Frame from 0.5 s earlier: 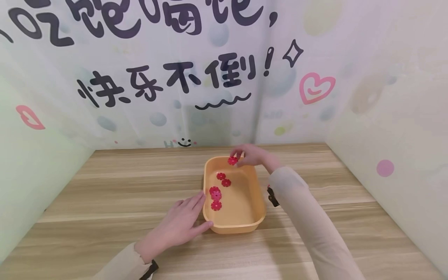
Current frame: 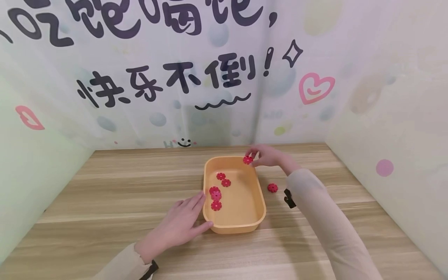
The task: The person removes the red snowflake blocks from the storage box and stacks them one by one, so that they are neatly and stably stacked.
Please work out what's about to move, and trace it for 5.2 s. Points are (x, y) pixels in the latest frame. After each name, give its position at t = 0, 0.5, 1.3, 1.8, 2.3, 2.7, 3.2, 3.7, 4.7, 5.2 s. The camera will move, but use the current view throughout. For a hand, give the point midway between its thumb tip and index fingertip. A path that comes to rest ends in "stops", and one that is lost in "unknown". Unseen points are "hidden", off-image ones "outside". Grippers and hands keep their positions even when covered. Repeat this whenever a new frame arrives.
red snowflake block: (248, 159) (262, 163) (274, 178) (274, 185) stops
right hand: (247, 161) (262, 166) (273, 181) (274, 187) (272, 188) (272, 189) (272, 189) (272, 184) (229, 155) (220, 164)

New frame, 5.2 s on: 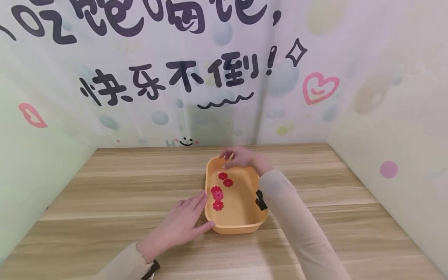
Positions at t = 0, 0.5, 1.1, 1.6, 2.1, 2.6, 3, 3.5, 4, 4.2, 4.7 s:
right hand: (222, 163) (226, 176) (227, 181) stops

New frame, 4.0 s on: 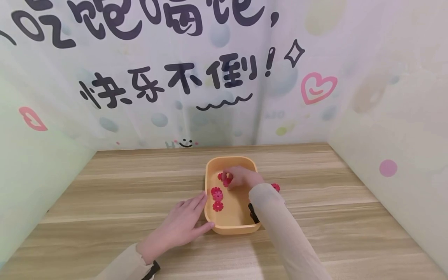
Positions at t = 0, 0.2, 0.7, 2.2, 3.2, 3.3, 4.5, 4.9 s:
red snowflake block: (227, 181) (227, 181) (227, 182) (238, 164) (265, 167) (267, 169) (275, 186) (274, 186)
right hand: (224, 184) (224, 186) (225, 185) (236, 167) (264, 169) (266, 170) (274, 187) (273, 188)

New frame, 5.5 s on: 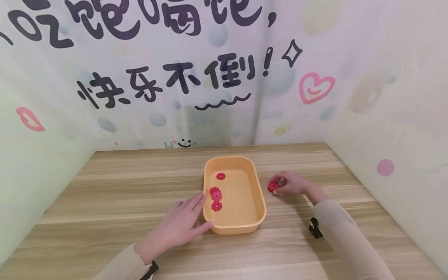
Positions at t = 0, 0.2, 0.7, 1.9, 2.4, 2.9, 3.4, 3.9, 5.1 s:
right hand: (271, 188) (271, 188) (271, 189) (259, 163) (230, 158) (218, 168) (218, 175) (218, 176) (219, 181)

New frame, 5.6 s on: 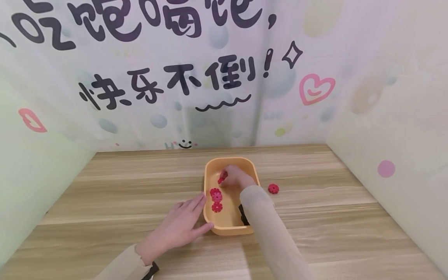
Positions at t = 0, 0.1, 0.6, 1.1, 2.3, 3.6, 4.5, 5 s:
red snowflake block: (222, 179) (222, 179) (222, 180) (224, 183) (224, 167) (257, 175) (275, 184) (274, 187)
right hand: (220, 182) (220, 182) (221, 183) (220, 184) (223, 171) (254, 177) (272, 185) (272, 189)

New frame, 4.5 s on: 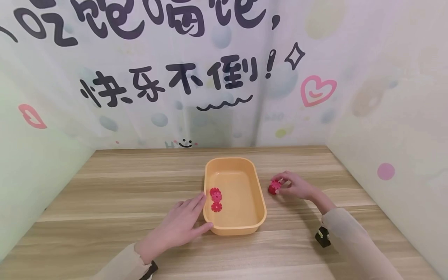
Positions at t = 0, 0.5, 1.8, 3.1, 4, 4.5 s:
right hand: (273, 186) (272, 190) (271, 190) (270, 183) (235, 171) (218, 177)

